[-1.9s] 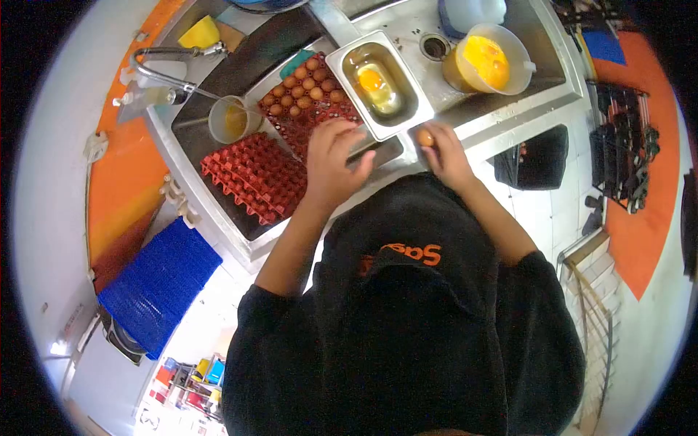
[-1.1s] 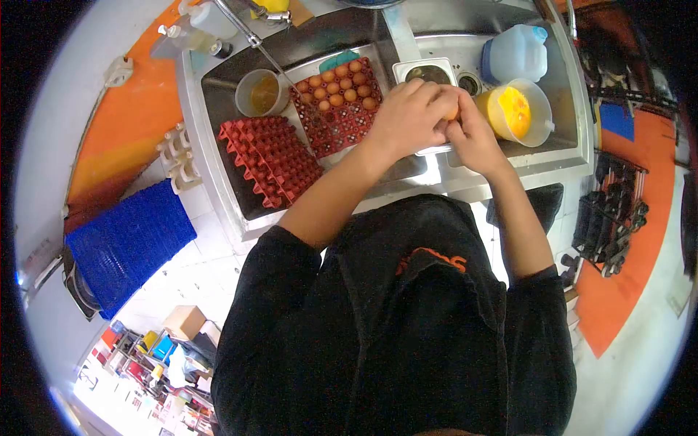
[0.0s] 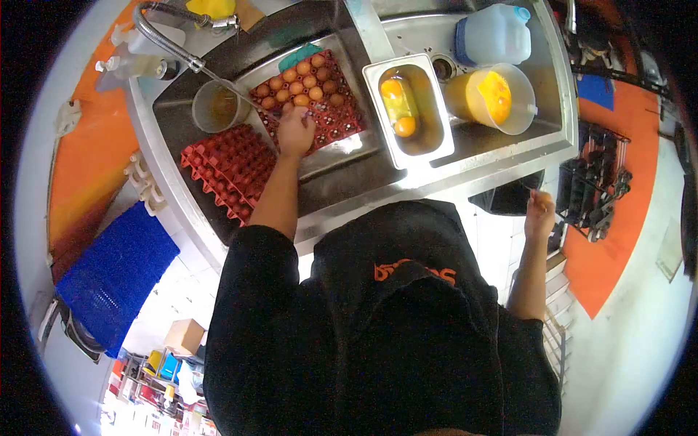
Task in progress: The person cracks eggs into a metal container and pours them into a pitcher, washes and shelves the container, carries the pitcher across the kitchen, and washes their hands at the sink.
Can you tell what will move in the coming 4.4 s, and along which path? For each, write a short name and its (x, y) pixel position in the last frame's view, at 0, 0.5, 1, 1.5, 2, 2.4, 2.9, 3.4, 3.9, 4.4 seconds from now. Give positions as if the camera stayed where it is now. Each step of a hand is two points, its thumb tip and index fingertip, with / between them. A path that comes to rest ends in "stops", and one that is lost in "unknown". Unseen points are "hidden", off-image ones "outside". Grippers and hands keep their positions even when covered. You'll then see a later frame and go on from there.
brown egg: (336, 99) (336, 96) (332, 129) (377, 205) (445, 166) (462, 181) (435, 117) (426, 122) (416, 127) (355, 210)
left hand: (310, 117)/(306, 108) (337, 100)/(337, 87) (337, 136)/(334, 124) (380, 225)/(382, 186) (401, 219)/(394, 193) (460, 216)/(476, 192) (445, 150)/(450, 110) (443, 147)/(447, 128) (413, 163)/(419, 125) (356, 219)/(348, 192)
right hand: (547, 197)/(545, 189) (542, 229)/(539, 231) (539, 169)/(554, 163) (383, 228)/(384, 187) (448, 178)/(451, 158) (472, 199)/(471, 173) (452, 144)/(431, 110) (449, 138)/(431, 107) (433, 153)/(407, 120) (372, 216)/(352, 187)

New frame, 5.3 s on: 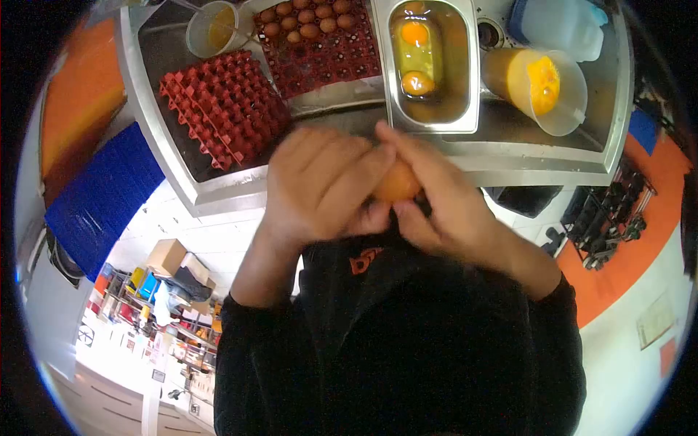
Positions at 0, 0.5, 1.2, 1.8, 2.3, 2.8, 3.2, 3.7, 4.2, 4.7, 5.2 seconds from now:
rectangular metal container: (429, 60) (429, 60) (429, 60) (429, 60) (429, 60) (432, 64) (587, 179) outside (569, 435) (592, 251) (630, 146)
brown egg: (397, 181) (458, 75) (365, 110) (299, 145) (493, 188) (560, 194) hidden hidden hidden hidden hidden
left hand: (395, 196)/(383, 150) (519, 149)/(493, 95) (596, 279)/(684, 250) (305, 174)/(287, 140) (493, 229)/(515, 197) (402, 76)/(407, 78) (491, 271)/(472, 268) outside outside (565, 271)/(557, 265) (296, 58)/(300, 53)
right hand: (398, 206)/(391, 122) (488, 142)/(490, 45) unknown

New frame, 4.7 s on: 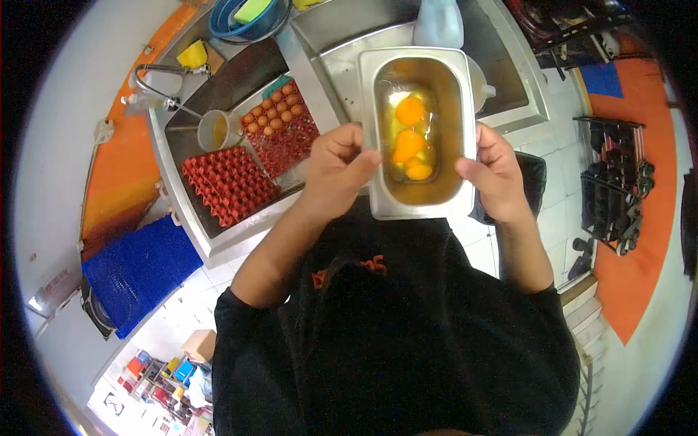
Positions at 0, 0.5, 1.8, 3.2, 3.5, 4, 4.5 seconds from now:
rectangular metal container: (418, 131) (505, 63) (318, 115) (310, 116) stops
brown egg: (267, 130) (267, 130) (267, 130) hidden hidden (260, 132) (278, 140)
left hand: (379, 154)/(373, 156) (246, 135)/(249, 132) (267, 135)/(258, 132) (278, 123)/(259, 117) (279, 124)/(264, 123) (263, 128)/(260, 133) (275, 145)/(268, 143)
right hand: (453, 160)/(449, 137) (498, 91)/(503, 99) (336, 127)/(333, 113) (364, 127)/(366, 112) (377, 132)/(379, 116) (390, 133)/(395, 119) (385, 139)/(391, 124)

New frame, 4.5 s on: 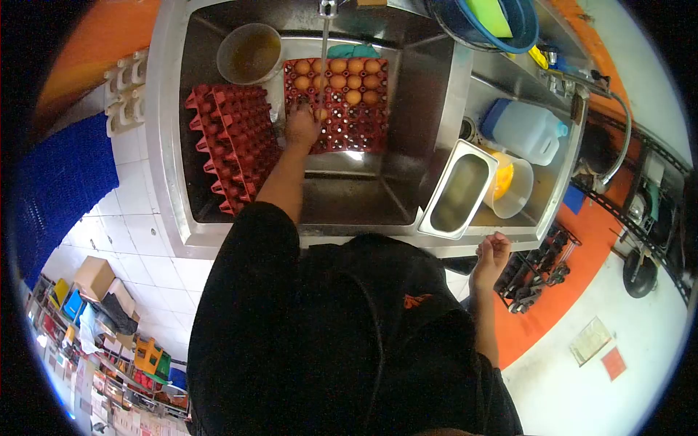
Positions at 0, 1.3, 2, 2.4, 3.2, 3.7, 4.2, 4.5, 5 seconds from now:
brown egg: (321, 113) (463, 250) (503, 133) (483, 110) (535, 161) (527, 245) hidden hidden hidden
brown egg: hidden (426, 236) (379, 213) (387, 221) (395, 213) (415, 197) (421, 199) (478, 259) (490, 249)
left hand: (317, 120)/(308, 111) (453, 255)/(451, 235) (389, 199)/(388, 183) (400, 202)/(396, 189) (413, 195)/(407, 182) (425, 201)/(424, 175) (429, 207)/(430, 183) (492, 265)/(491, 246) (477, 296)/(479, 274)
right hand: (486, 242)/(496, 235) (467, 289)/(475, 265) (501, 140)/(511, 130) (482, 116)/(488, 104) (542, 169)/(539, 151) (535, 249)/(532, 238) (512, 270)/(516, 269) (504, 271)/(516, 259) (487, 264)/(502, 247)

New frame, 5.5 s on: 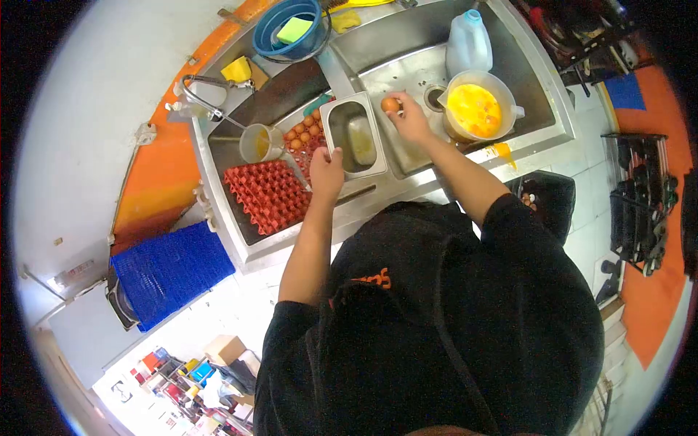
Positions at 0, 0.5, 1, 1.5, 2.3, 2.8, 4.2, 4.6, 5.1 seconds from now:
rectangular metal container: (353, 136) (349, 123) (344, 120) stops
brown egg: (390, 105) (394, 163) (382, 151) (342, 125) (339, 117) (338, 111) hidden hidden hidden
brown egg: hidden hidden hidden hidden hidden hidden hidden (317, 130) (295, 177)
brown egg: hidden hidden hidden hidden hidden hidden hidden (325, 148) (318, 180)
left hand: (338, 151)/(333, 153) (338, 138)/(336, 141) (360, 162)/(356, 137) (347, 144)/(330, 123) (323, 147)/(317, 139) (280, 135)/(267, 128) (335, 126)/(329, 123) (320, 134)/(320, 132) (320, 196)/(326, 171)
right hand: (389, 113)/(390, 97) (397, 170)/(392, 157) (385, 162)/(377, 141) (348, 129)/(330, 118) (318, 134)/(300, 120) (339, 126)/(324, 102) (551, 271)/(559, 278) (520, 228)/(533, 221) (312, 192)/(313, 161)

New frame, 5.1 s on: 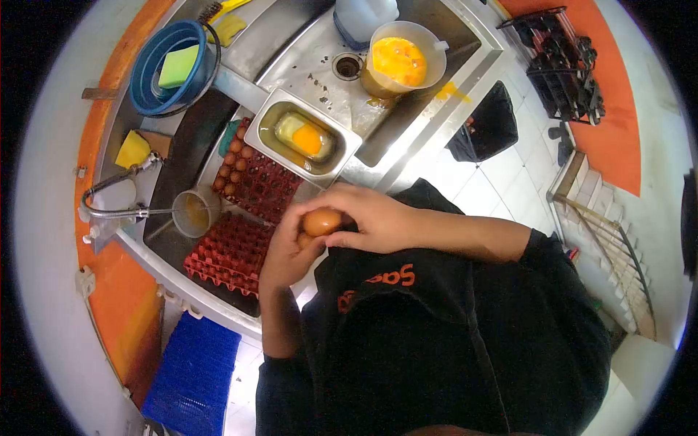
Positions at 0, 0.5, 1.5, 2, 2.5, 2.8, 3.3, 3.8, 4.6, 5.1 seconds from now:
brown egg: (308, 239) (346, 255) (308, 212) hidden hidden hidden (282, 188) (358, 190) (363, 164) (339, 151)
brown egg: (322, 222) (392, 170) (353, 161) (304, 147) (292, 151) (287, 149) (396, 133) hidden hidden hidden
left hand: (330, 236)/(316, 205) (354, 256)/(360, 233) (332, 197)/(312, 160) (311, 156)/(295, 130) (299, 152)/(279, 134) (277, 161)/(270, 134) (312, 170)/(287, 150) (369, 201)/(346, 172) (307, 197)/(288, 189) (335, 177)/(327, 140)
right hand: (330, 240)/(313, 207) (395, 169)/(384, 158) (356, 173)/(343, 146) (311, 164)/(288, 135) (299, 160)/(278, 136) (297, 158)/(277, 129) (394, 138)/(381, 120) (385, 211)/(370, 168) (367, 175)/(359, 153) (343, 164)/(323, 130)

